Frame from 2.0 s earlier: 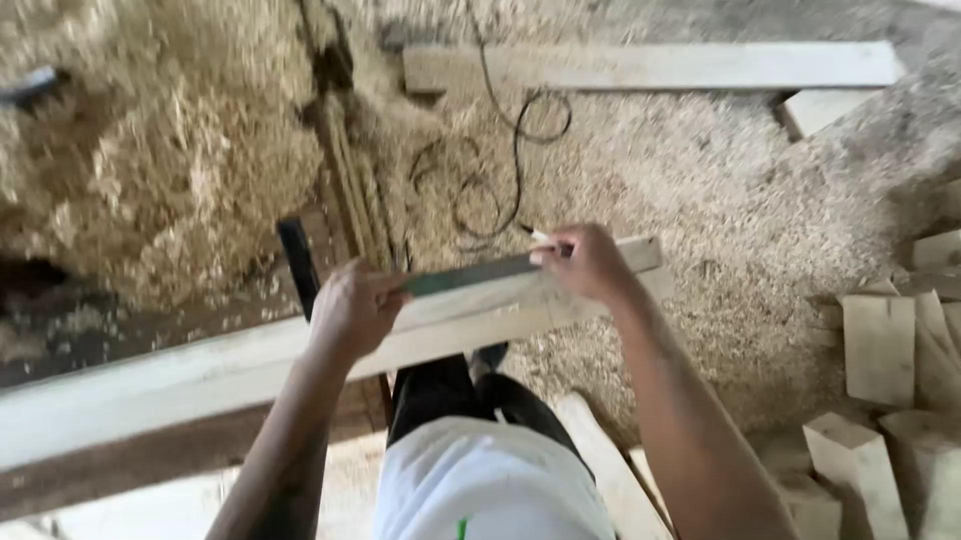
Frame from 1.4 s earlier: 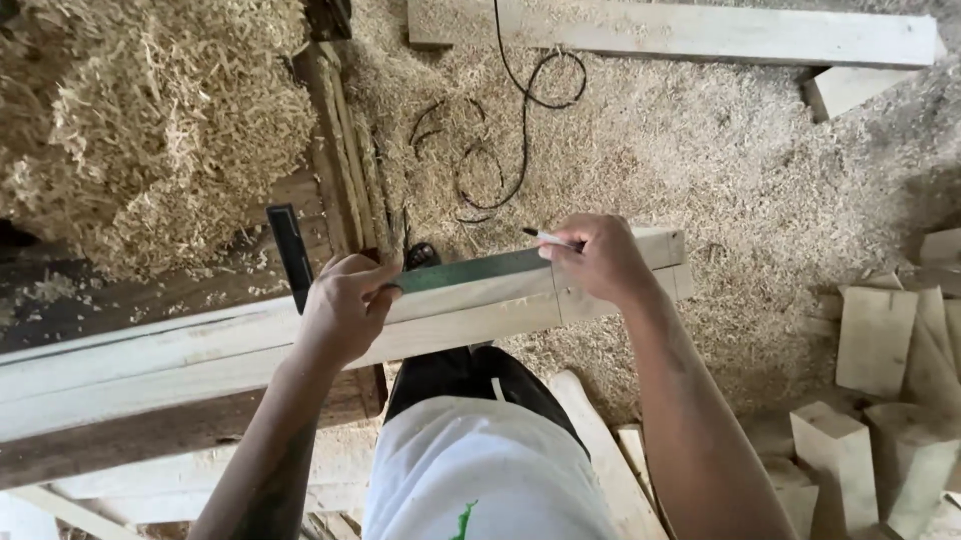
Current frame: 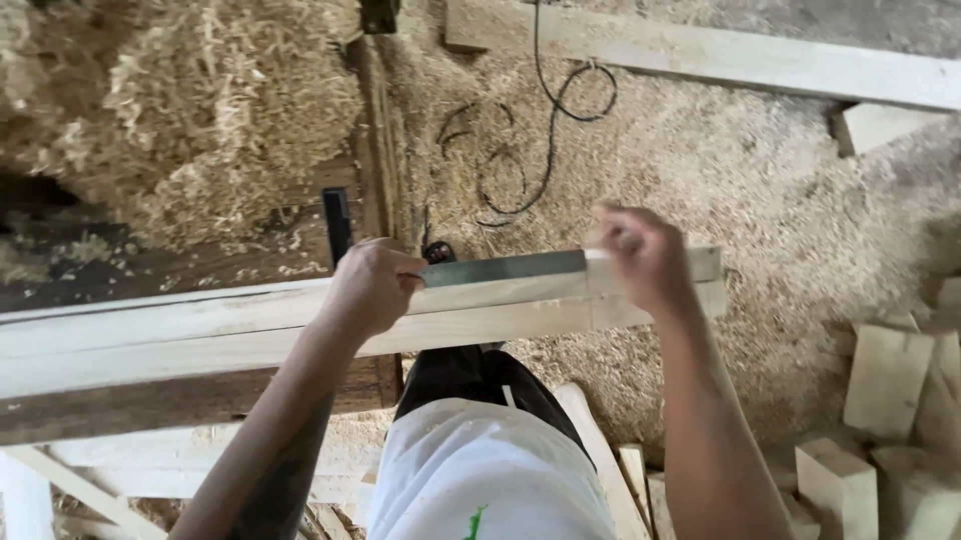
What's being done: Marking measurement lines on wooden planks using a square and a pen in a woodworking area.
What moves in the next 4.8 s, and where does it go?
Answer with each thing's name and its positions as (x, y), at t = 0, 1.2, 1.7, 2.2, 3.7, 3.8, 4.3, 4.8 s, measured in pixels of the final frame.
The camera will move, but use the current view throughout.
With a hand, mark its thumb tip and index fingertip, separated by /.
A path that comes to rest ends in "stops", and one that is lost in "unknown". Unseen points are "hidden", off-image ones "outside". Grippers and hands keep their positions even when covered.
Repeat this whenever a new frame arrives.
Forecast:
try square with black handle: (447, 274) (423, 263) (431, 256) (438, 254) (432, 255) stops
white pen with black ends: (616, 228) (570, 300) (591, 325) (491, 265) (676, 238) (674, 239) (527, 284) (520, 274)
left hand: (415, 280)/(422, 265) (388, 267)/(404, 261) (402, 265)/(408, 247) (419, 263)/(423, 250) (358, 265)/(344, 246) (356, 268)/(345, 249) (353, 276)/(338, 255) (352, 275)/(334, 260)
right hand: (604, 223)/(598, 212) (526, 274)/(519, 265) (548, 301)/(542, 290) (461, 249)/(464, 243) (631, 207)/(622, 200) (634, 202)/(623, 195) (483, 271)/(486, 265) (475, 256)/(484, 264)

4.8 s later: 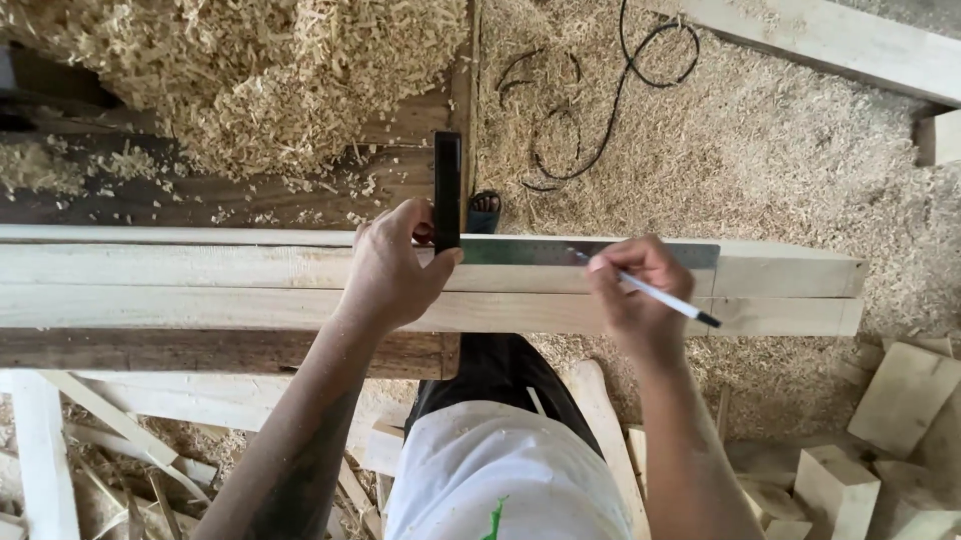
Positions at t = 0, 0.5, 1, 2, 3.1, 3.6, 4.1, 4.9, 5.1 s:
white pen with black ends: (646, 288) (623, 295) (609, 294) (606, 291) (620, 282) stops
right hand: (595, 256)/(603, 267) (568, 267)/(579, 277) (557, 265)/(572, 274) (555, 266)/(569, 271) (565, 260)/(574, 267) (561, 261)/(575, 270) stops

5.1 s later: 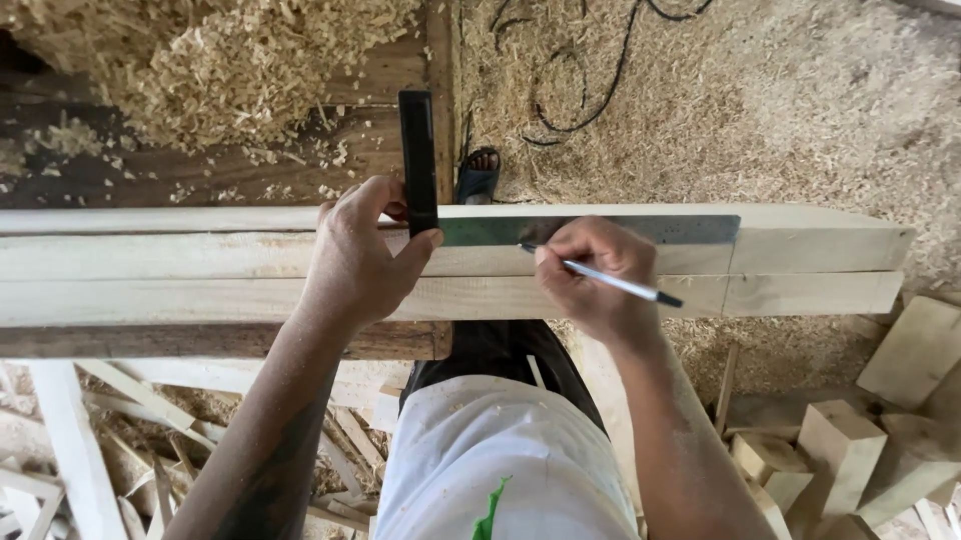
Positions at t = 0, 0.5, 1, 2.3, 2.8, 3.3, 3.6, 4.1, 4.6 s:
try square with black handle: (532, 229) (532, 230) (529, 229) (400, 247) (321, 255) (323, 254) (324, 255) (327, 251) (317, 251)
white pen with black ends: (604, 276) (605, 277) (598, 276) (707, 268) (632, 261) (632, 258) (626, 260) (626, 255) (619, 250)
left hand: (434, 237)/(416, 210) (433, 239)/(414, 210) (431, 238)/(412, 210) (296, 241)/(271, 211) (230, 253)/(176, 227) (239, 252)/(178, 231) (239, 250)/(181, 224) (242, 244)/(184, 217) (233, 248)/(174, 219)
right hand: (540, 248)/(552, 258) (540, 251)/(553, 262) (537, 251)/(552, 262) (618, 244)/(619, 237) (548, 255)/(550, 248) (551, 254)/(552, 249) (550, 256)/(551, 248) (551, 255)/(551, 246) (545, 248)/(547, 243)

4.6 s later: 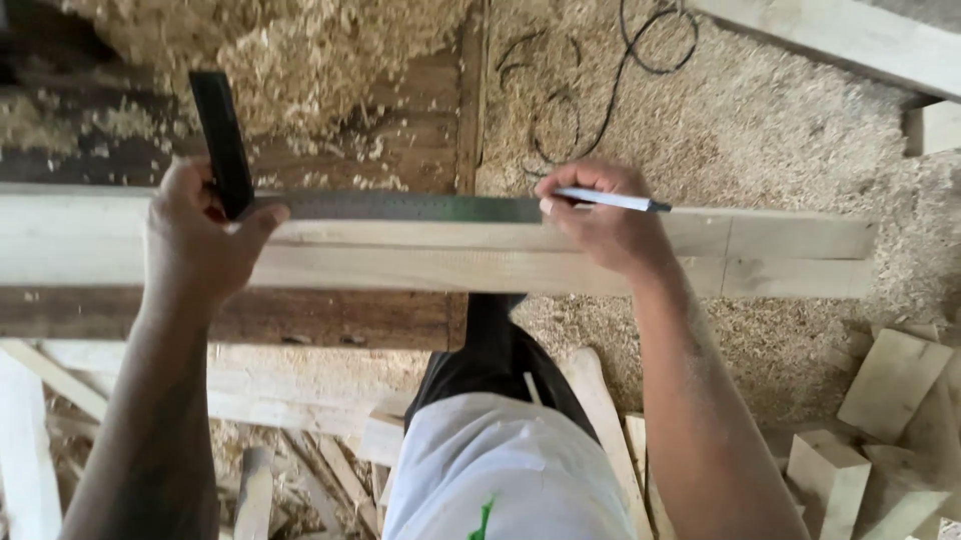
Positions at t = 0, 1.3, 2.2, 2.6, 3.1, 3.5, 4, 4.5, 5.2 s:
try square with black handle: (348, 206) (377, 207) (376, 203) (341, 202) (338, 198) (332, 201) (335, 186) (343, 196) (352, 138)
white pen with black ends: (605, 198) (553, 246) (619, 226) (595, 216) (588, 220) (573, 228) (589, 204) (672, 275) hidden
left hand: (277, 208)/(230, 181) (312, 211)/(264, 184) (309, 209)/(262, 183) (261, 200)/(218, 185) (260, 195)/(220, 177) (259, 202)/(213, 175) (265, 198)/(219, 178) (274, 206)/(230, 193) (261, 141)/(206, 104)
right hand: (542, 201)/(544, 198) (497, 220)/(510, 232) (570, 191)/(573, 187) (528, 200)/(533, 195) (526, 201)/(530, 194) (518, 200)/(523, 195) (528, 178)/(536, 172) (663, 225)/(638, 201) unknown

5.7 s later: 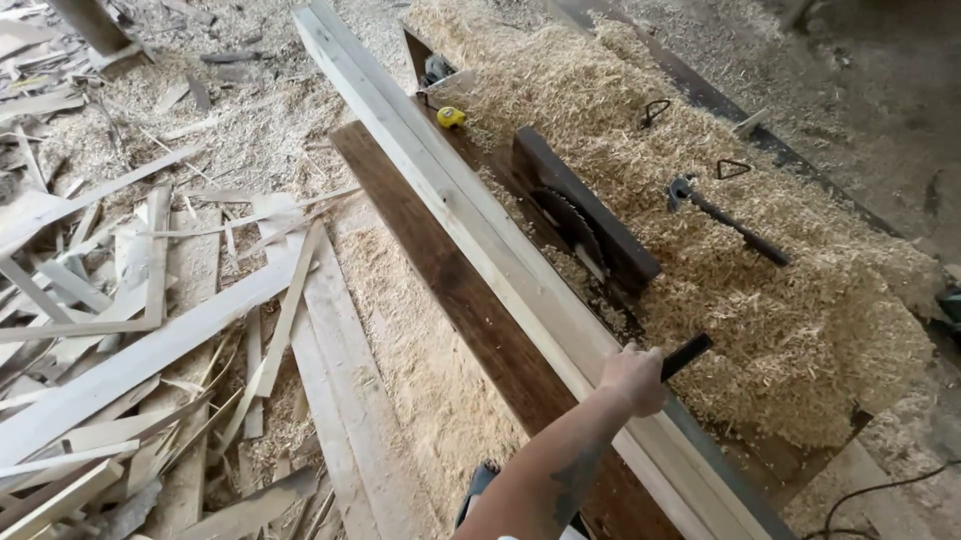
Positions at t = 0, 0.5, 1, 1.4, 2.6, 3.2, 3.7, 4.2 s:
try square with black handle: (706, 445) (717, 452) (731, 461) (718, 451) (736, 485) (702, 449) stops
left hand: (660, 391)/(655, 368) (678, 391)/(692, 362) (696, 410)/(694, 383) (687, 413)/(680, 387) (691, 444)/(691, 414) (665, 410)/(661, 385) (657, 409)/(656, 382) (656, 409)/(651, 384)

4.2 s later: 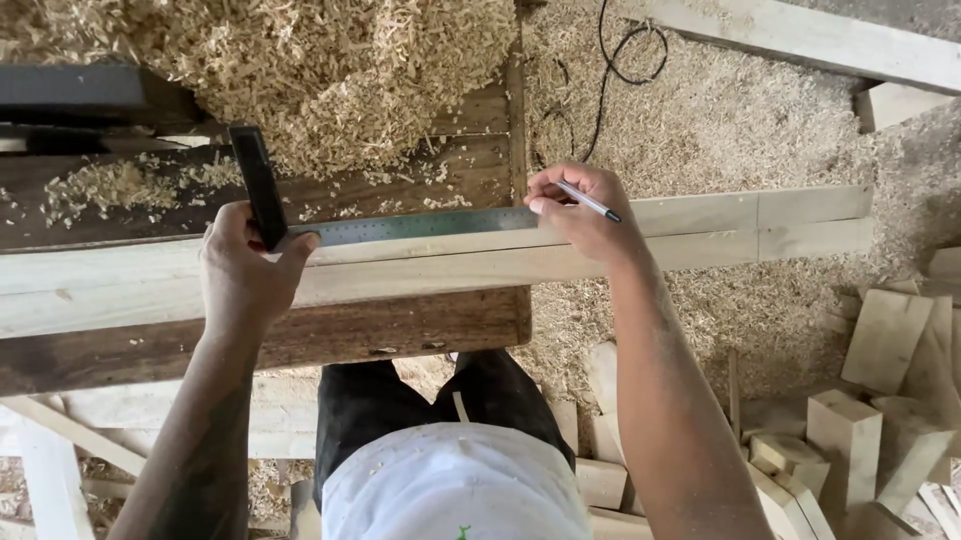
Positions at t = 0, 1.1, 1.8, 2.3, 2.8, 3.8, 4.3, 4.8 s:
try square with black handle: (378, 229) (396, 228) (387, 229) (385, 229) (389, 227) (267, 230) stops
white pen with black ends: (583, 198) (594, 266) (445, 262) (442, 263) (455, 257) (493, 196) stops
left hand: (310, 240)/(271, 227) (328, 236)/(291, 227) (328, 238)/(285, 214) (327, 239)/(282, 213) (332, 239)/(288, 216) (189, 248)/(146, 237) (190, 242)/(143, 224) (195, 239)/(148, 225)
right hand: (533, 202)/(532, 190) (556, 241)/(559, 238) (398, 250)/(407, 256) (395, 248)/(406, 254) (405, 245)/(418, 255) (433, 194)/(439, 187) stops

